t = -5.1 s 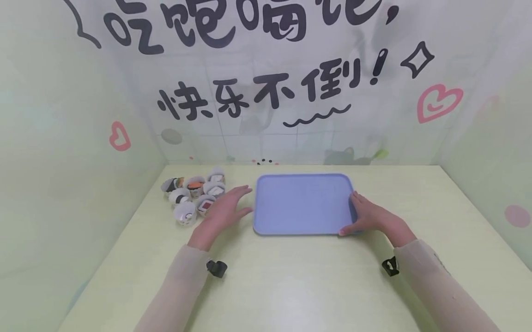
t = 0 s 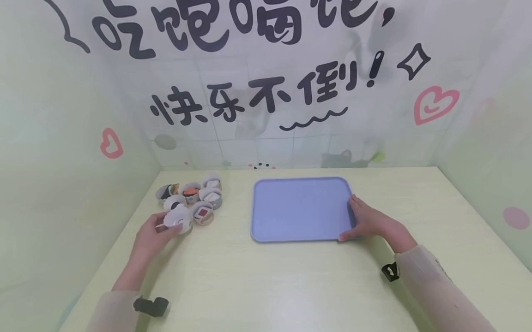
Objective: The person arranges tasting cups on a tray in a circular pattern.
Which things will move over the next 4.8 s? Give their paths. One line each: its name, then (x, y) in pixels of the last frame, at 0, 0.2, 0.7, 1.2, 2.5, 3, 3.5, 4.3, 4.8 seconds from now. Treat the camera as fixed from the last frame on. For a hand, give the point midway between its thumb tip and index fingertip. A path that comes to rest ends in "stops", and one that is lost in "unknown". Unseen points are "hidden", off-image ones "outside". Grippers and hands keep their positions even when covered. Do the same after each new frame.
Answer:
white tasting cup with small drawing: (178, 220) (178, 220) (176, 216) (180, 210) (217, 189) (228, 188) (242, 189) (262, 186) (273, 177)
left hand: (169, 219) (168, 218) (166, 215) (171, 209) (207, 187) (218, 186) (231, 186) (253, 184) (264, 175)

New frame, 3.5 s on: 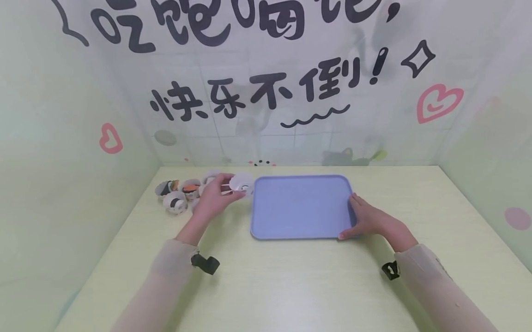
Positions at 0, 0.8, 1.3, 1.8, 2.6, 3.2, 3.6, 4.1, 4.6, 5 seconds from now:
white tasting cup with small drawing: (242, 186) (263, 184) (274, 175) (288, 170) (293, 176) (298, 180) stops
left hand: (231, 184) (253, 181) (265, 172) (279, 169) (285, 175) (288, 178) (287, 178) (284, 177) (280, 178) (277, 175)

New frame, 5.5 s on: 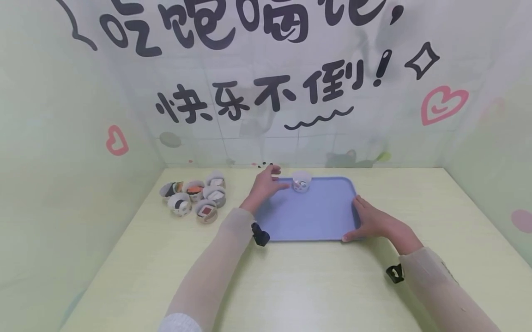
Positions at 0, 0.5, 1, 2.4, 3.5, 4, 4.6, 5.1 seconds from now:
left hand: (276, 175) (273, 175) (267, 176) (254, 182) (230, 188) (215, 194) (203, 199) (199, 202)

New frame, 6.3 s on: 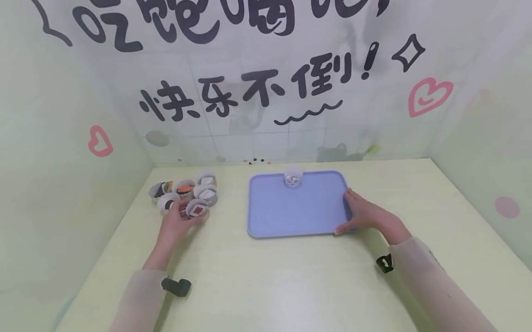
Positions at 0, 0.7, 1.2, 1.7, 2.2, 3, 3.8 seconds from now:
tasting cup with red square sushi picture: (198, 210) (200, 212) (206, 212) (213, 209) (221, 206) (246, 201) (272, 193)
left hand: (189, 208) (192, 210) (196, 209) (203, 207) (211, 205) (236, 198) (263, 191)

